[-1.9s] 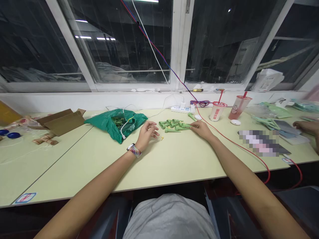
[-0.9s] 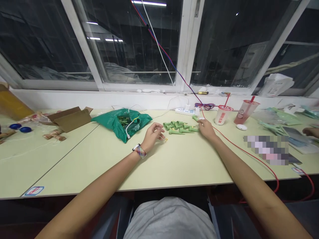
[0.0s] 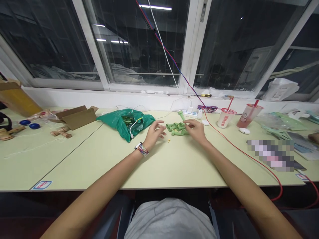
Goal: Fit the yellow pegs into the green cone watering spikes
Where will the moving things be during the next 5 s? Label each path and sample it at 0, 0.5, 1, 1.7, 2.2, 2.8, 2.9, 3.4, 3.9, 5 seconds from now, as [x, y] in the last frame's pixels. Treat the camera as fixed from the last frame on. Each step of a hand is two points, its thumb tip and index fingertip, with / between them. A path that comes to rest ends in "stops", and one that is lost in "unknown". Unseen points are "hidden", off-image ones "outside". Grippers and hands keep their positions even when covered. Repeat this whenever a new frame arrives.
green cone watering spike: [182, 117] [162, 129] [152, 127] [155, 129] [155, 129] [156, 129] [159, 130] [168, 132] stops
small yellow peg: hidden hidden [149, 147] [156, 148] [160, 148] [164, 137] [167, 133] [170, 129] stops
left hand: [166, 127]/[164, 123] [162, 125]/[160, 122] [151, 122]/[153, 119] [155, 123]/[156, 121] [155, 124]/[156, 121] [157, 124]/[158, 121] [160, 125]/[161, 121] [168, 130]/[168, 123] [168, 130]/[167, 124] [168, 132]/[164, 128]
right hand: [187, 125]/[183, 123] [173, 137]/[168, 133] [151, 155]/[148, 155] [162, 149]/[159, 152] [161, 150]/[160, 150] [165, 140]/[164, 138] [167, 134]/[168, 133] [173, 129]/[170, 129] [171, 128]/[174, 127] [172, 129]/[171, 127]

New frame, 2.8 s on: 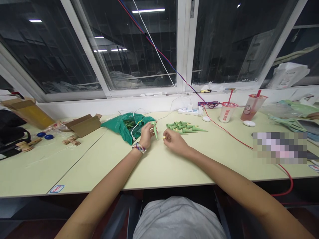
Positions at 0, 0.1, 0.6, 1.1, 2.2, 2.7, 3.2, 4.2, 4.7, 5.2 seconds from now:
green cone watering spike: [156, 130] [159, 131] [167, 132] [167, 131] [168, 132] [170, 134] [170, 134] [167, 134] [160, 134] [161, 135]
small yellow peg: [164, 137] [166, 133] [169, 128] [169, 127] [169, 128] [170, 129] [169, 129] [167, 128] [162, 128] hidden
left hand: [156, 125]/[157, 122] [158, 126]/[160, 122] [166, 130]/[167, 123] [167, 130]/[166, 124] [167, 132]/[163, 128] [168, 133]/[164, 129] [168, 133]/[164, 130] [166, 131]/[165, 125] [163, 128]/[161, 125] [165, 130]/[162, 126]
right hand: [165, 140]/[164, 138] [166, 134]/[167, 133] [171, 128]/[169, 128] [170, 128]/[173, 126] [170, 128]/[170, 127] [171, 129]/[170, 129] [170, 131]/[169, 129] [169, 131]/[167, 128] [175, 139]/[170, 139] [173, 136]/[172, 136]

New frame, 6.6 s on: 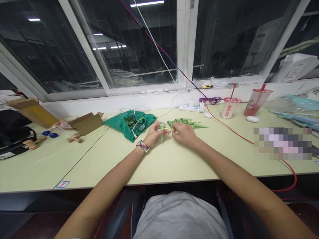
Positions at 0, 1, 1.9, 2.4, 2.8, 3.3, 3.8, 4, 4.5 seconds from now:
small yellow peg: [173, 132] [174, 132] [170, 130] stops
right hand: [174, 131]/[173, 130] [173, 132]/[173, 131] [170, 132]/[171, 131] [168, 129]/[170, 132] [168, 128]/[170, 131] [169, 129]/[171, 132] [170, 131]/[171, 129] [170, 129]/[171, 132] [170, 128]/[171, 132]

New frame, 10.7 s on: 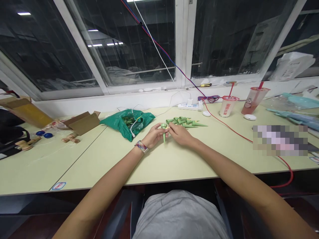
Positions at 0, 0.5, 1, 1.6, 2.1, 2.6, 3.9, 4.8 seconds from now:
green cone watering spike: [164, 132] [163, 127] [165, 130] [164, 130] [167, 127] [168, 129] [165, 124] [194, 118]
left hand: [169, 131]/[166, 127] [171, 132]/[166, 124] [171, 131]/[166, 124] [171, 132]/[166, 125] [168, 128]/[167, 126] [169, 129]/[168, 129] [167, 126]/[162, 122] [168, 128]/[166, 127]
right hand: [168, 128]/[171, 132] [168, 127]/[172, 132] [169, 125]/[173, 130] [166, 126]/[171, 133] [168, 121]/[173, 127] [168, 123]/[174, 129] [169, 127]/[169, 127] [199, 117]/[197, 117]

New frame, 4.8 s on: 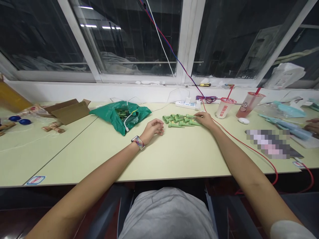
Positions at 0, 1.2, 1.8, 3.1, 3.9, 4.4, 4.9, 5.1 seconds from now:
left hand: [164, 125]/[163, 124] [161, 131]/[156, 133] stops
right hand: [196, 117]/[194, 116] [185, 119]/[187, 124] [173, 133]/[177, 137] stops

